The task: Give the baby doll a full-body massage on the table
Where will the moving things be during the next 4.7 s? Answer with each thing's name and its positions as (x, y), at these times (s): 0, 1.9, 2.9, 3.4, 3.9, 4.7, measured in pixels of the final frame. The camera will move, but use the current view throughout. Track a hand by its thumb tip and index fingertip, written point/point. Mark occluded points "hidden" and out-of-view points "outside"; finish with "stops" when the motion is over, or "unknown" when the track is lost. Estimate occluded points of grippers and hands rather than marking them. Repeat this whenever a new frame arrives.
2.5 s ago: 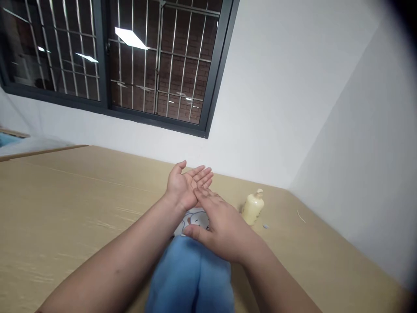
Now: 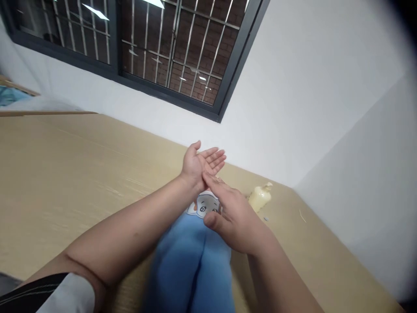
left hand: (200, 143)/(217, 147) (209, 223)/(210, 191) (208, 236)/(218, 200) (210, 247)/(216, 203) (202, 234)/(201, 192) (204, 235)/(200, 190)
right hand: (199, 220)/(203, 168) (192, 236)/(199, 198) (216, 235)/(217, 194) (216, 236)/(216, 194) (214, 232)/(220, 192) (218, 228)/(218, 196)

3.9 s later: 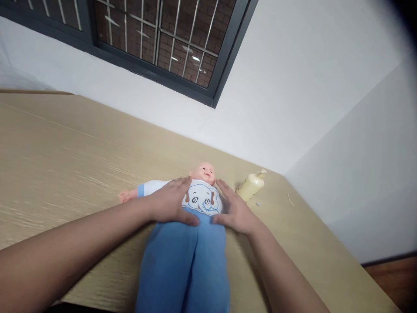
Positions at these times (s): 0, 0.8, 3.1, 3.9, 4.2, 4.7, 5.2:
left hand: (196, 223)/(194, 181) (197, 223)/(193, 179) (204, 244)/(225, 218) (194, 222)/(190, 179) (195, 224)/(196, 186) (193, 215)/(189, 181) (157, 201)/(170, 183)
right hand: (208, 220)/(214, 180) (212, 216)/(212, 184) (214, 217)/(211, 185) (211, 213)/(213, 184) (174, 246)/(180, 196) (204, 213)/(210, 186) (232, 221)/(231, 206)

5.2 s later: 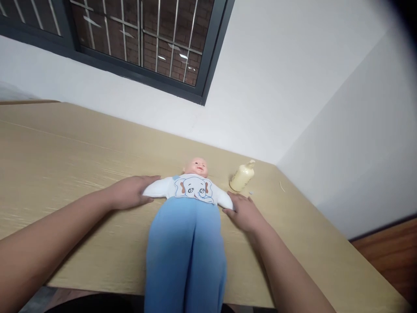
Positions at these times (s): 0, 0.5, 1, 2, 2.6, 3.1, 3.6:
baby doll in blue and white outfit: (192, 212) (192, 202) (193, 203) (195, 199) stops
left hand: (154, 198)/(165, 181) (148, 181)/(139, 180) unknown
right hand: (227, 210)/(225, 197) (237, 204)/(240, 199) (244, 191)/(244, 195) (245, 190)/(242, 194) (241, 198)/(243, 197) (245, 193)/(242, 194) (243, 197)/(244, 197)

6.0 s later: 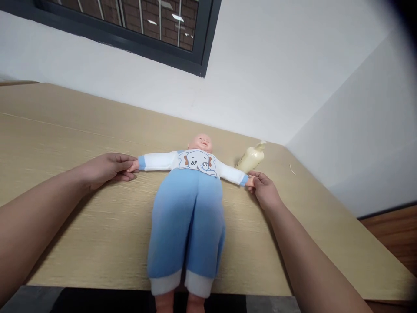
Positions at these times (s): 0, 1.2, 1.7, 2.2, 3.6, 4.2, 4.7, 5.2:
left hand: (139, 166)/(137, 169) (138, 173)/(144, 166) (143, 172)/(145, 165) (155, 149)/(159, 146) unknown
right hand: (250, 177)/(249, 175) (249, 184)/(249, 175) (243, 186)/(246, 184) (245, 166)/(242, 162) unknown

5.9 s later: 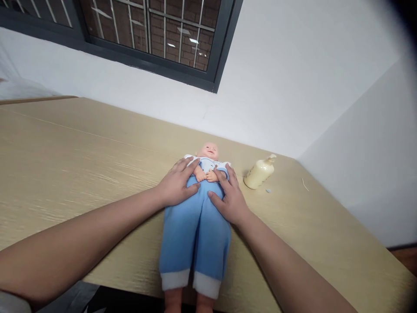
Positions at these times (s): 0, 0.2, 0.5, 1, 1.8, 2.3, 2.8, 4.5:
left hand: (198, 184)/(199, 160) (195, 179)/(193, 157) (167, 156)/(167, 155) (189, 173)/(188, 155) (195, 182)/(201, 163) (168, 154)/(167, 154) (185, 168)/(182, 154) (184, 168)/(179, 153)
right hand: (210, 193)/(215, 170) (215, 189)/(225, 166) (249, 173)/(252, 169) (222, 184)/(233, 165) (211, 194)/(216, 170) (247, 173)/(250, 168) (229, 180)/(241, 163) (231, 179)/(243, 164)

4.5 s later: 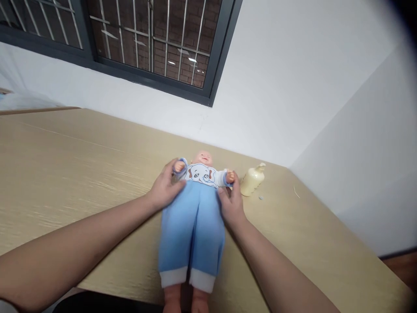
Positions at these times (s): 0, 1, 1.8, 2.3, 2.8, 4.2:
left hand: (181, 175)/(176, 161) (192, 193)/(195, 170) unknown
right hand: (224, 186)/(235, 171) (206, 201)/(211, 177) unknown

